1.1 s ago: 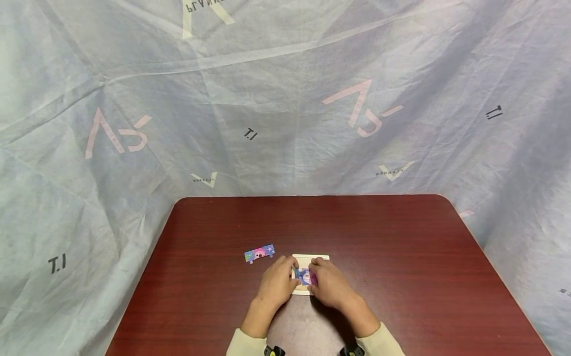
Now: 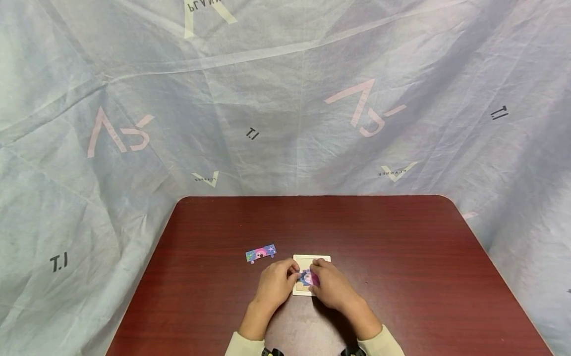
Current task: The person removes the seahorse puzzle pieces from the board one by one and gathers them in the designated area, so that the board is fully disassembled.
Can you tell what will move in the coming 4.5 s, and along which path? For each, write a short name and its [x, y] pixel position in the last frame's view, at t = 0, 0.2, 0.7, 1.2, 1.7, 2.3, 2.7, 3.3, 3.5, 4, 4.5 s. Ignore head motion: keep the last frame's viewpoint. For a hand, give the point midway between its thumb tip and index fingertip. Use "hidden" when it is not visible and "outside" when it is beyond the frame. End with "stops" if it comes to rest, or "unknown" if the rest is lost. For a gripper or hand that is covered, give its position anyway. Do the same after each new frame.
blue and white puzzle piece: [302, 277] [302, 276] [296, 276] [290, 275] [283, 278] [266, 275] [259, 275] [255, 268] stops
left hand: [301, 273] [300, 272] [295, 270] [289, 271] [283, 274] [266, 273] [258, 272] [252, 266] stops

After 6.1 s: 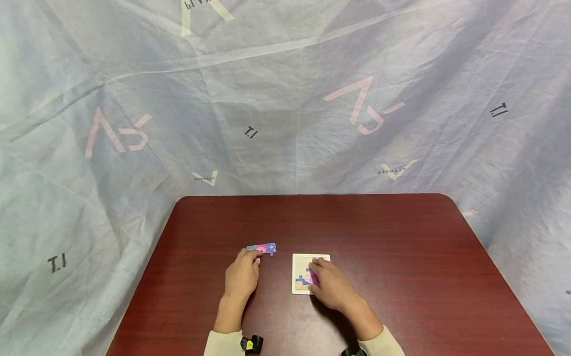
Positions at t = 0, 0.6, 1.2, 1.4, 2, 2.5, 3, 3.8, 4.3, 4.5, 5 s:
left hand: [263, 257] [291, 270] [307, 280] [309, 281] [308, 284] stops

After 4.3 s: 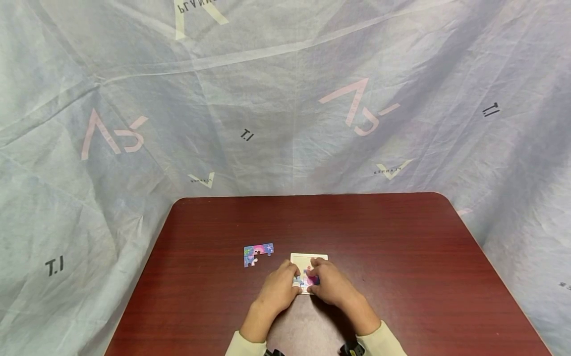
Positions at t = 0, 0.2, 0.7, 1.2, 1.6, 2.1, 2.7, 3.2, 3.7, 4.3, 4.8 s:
blue and orange corner puzzle piece: [298, 283] [298, 283] [297, 283] [298, 284] [298, 283] [298, 283] [298, 285] [298, 289] [294, 284] [287, 280] [282, 279]
left hand: [303, 284] [302, 285] [302, 285] [304, 283] [304, 284] [304, 283] [301, 282] [300, 282] [297, 276] [290, 272] [285, 271]

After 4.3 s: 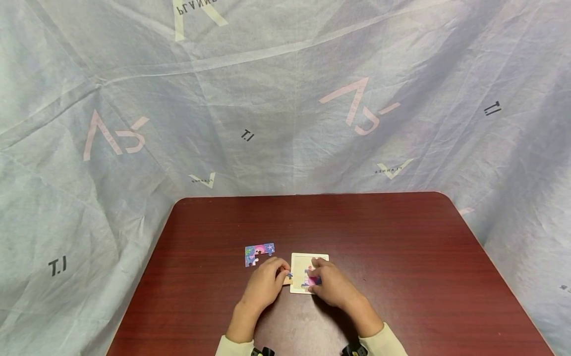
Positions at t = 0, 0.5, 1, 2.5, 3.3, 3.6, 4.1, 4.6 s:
blue and orange corner puzzle piece: [287, 280] [283, 279] [277, 279] [251, 273] [251, 270] [252, 270] [251, 271] hidden
left hand: [291, 272] [285, 271] [280, 271] [253, 266] [253, 263] [253, 263] [252, 262] [260, 263]

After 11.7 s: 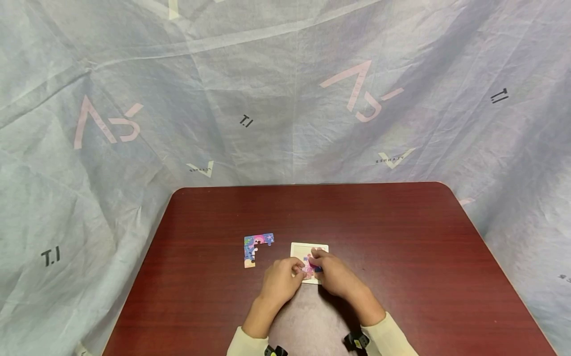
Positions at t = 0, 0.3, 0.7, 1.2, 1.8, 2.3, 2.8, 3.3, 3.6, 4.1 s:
pink and orange puzzle piece: [309, 274] [307, 273] [306, 273] [305, 273] [300, 272] [297, 269] [293, 267] [289, 265] [283, 263] [278, 263]
left hand: [306, 272] [305, 271] [305, 272] [303, 272] [299, 271] [297, 268] [292, 265] [288, 263] [283, 261] [277, 261]

